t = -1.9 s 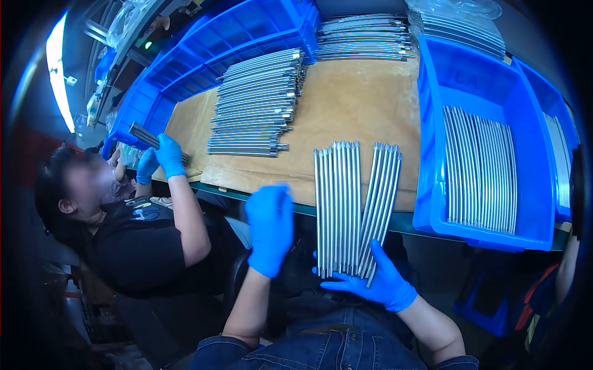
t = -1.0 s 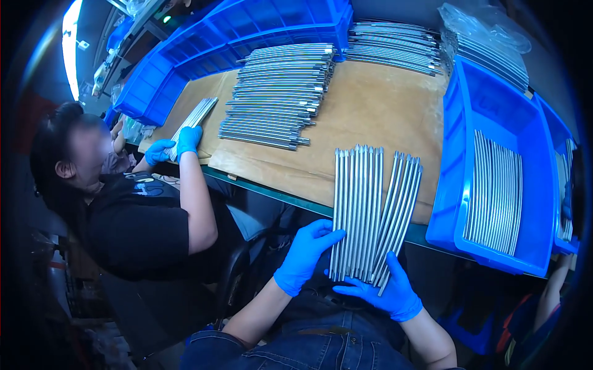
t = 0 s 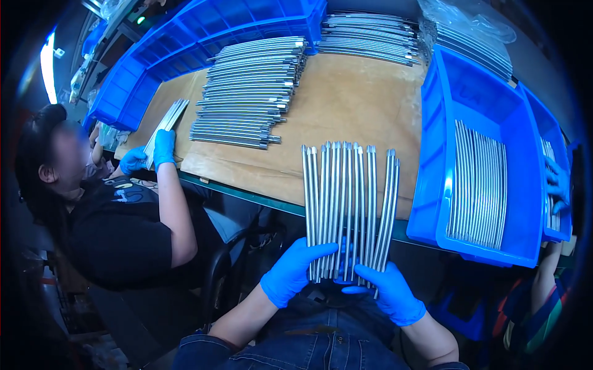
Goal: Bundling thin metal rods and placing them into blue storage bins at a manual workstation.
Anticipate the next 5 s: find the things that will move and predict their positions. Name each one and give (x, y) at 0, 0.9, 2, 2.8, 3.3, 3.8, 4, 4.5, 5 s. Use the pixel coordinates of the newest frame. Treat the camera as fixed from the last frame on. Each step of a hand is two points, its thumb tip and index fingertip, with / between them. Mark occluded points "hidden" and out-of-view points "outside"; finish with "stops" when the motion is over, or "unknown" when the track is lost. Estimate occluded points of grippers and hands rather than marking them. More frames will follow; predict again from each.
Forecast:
left hand: (334, 246)/(342, 237) (340, 253)/(348, 241) (334, 235)/(342, 231) (321, 236)/(333, 231) (313, 218)/(335, 222) (328, 247)/(339, 230) (330, 246)/(341, 229) (330, 245)/(342, 228) (325, 264)/(317, 226)
right hand: (357, 267)/(351, 254) (350, 271)/(346, 262) (355, 256)/(333, 247) (356, 269)/(340, 251) (359, 266)/(348, 249) (357, 269)/(348, 252) (356, 265)/(344, 249) (367, 251)/(336, 246) unknown

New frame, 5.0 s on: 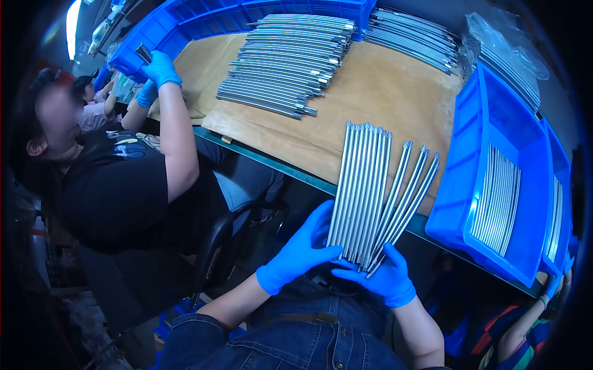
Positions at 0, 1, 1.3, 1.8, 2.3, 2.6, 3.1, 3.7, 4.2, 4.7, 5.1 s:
bundle of thin metal rods: (374, 196) (373, 199) (374, 201) (371, 200) (368, 200) (368, 199) (369, 200) (368, 197) (367, 198) stops
left hand: (342, 247)/(337, 206) (333, 212)/(332, 209) (285, 206)/(288, 198) (355, 231)/(363, 223) (349, 230)/(359, 221) (347, 229)/(357, 222) (349, 231)/(361, 223) (357, 240)/(366, 235) (360, 247)/(365, 238) (360, 251)/(367, 237) (360, 250)/(370, 235)

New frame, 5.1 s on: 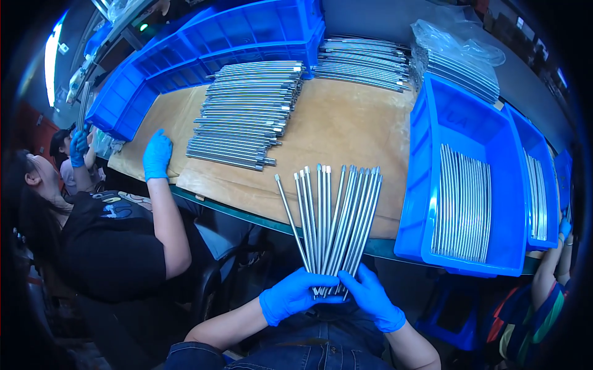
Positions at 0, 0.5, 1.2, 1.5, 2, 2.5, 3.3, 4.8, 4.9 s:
right hand: (341, 273)/(338, 263) (357, 241)/(358, 232) (368, 278)/(371, 278) (383, 299)/(381, 290) (373, 258)/(364, 227) (371, 267)/(371, 245) (357, 227)/(357, 222) (385, 270)/(381, 259) (378, 265)/(374, 251)

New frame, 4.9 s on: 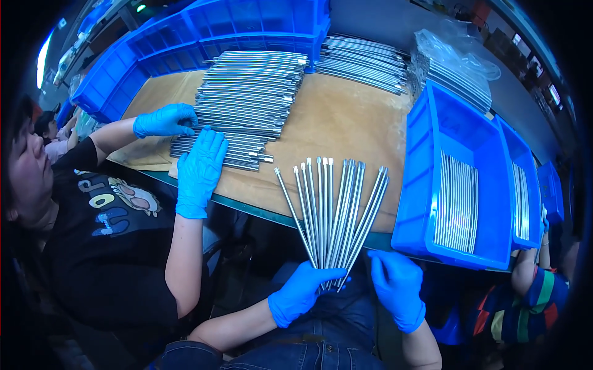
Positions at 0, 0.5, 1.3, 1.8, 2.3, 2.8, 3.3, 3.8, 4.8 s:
left hand: (343, 274)/(345, 265) (343, 271)/(348, 263) (334, 269)/(342, 260) (334, 272)/(335, 261) (330, 277)/(331, 263) (331, 273)/(338, 262) (335, 273)/(343, 261) (337, 269)/(344, 258) (331, 276)/(334, 262)
right hand: (375, 258)/(372, 245) (371, 255)/(367, 238) (338, 256)/(332, 249) (338, 265)/(338, 253) (337, 268)/(338, 254) (343, 263)/(337, 252) (347, 270)/(352, 237) (340, 259)/(342, 235) (336, 262)/(330, 255)

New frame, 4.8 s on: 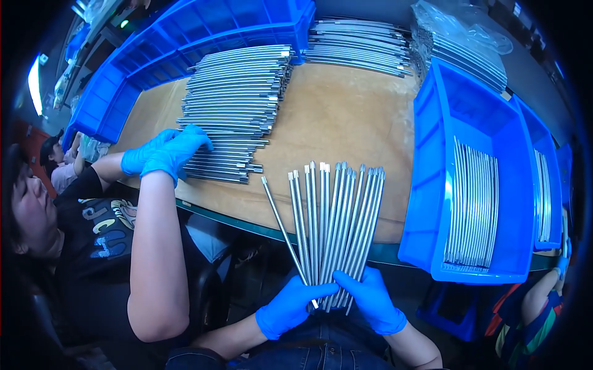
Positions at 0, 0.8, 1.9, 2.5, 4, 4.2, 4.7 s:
left hand: (331, 289)/(337, 272) (333, 288)/(338, 268) (307, 301)/(310, 275) (310, 294)/(315, 274) unknown

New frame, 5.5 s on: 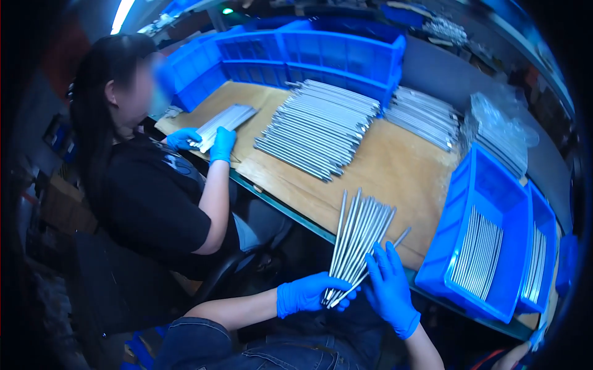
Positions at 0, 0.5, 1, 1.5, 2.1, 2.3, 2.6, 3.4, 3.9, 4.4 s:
bundle of thin metal rods: (357, 248) (337, 259) (405, 193) (384, 190) (395, 196) (384, 198) (370, 189) (332, 198) (340, 193) (339, 194)
left hand: (349, 284)/(359, 287) (333, 277)/(343, 295) (355, 158)/(392, 172) (395, 198)/(410, 163) (421, 199)/(431, 187) (411, 202)/(420, 192) (393, 181)/(401, 172) (327, 193)/(343, 183) (336, 187)/(356, 168) (335, 188)/(355, 163)
right hand: (375, 281)/(371, 256) (336, 265)/(312, 248) (388, 189)/(391, 182) (364, 212)/(367, 204) (366, 222)/(367, 212) (359, 223)/(361, 214) (353, 219)/(354, 209) (343, 227)/(348, 215) stops

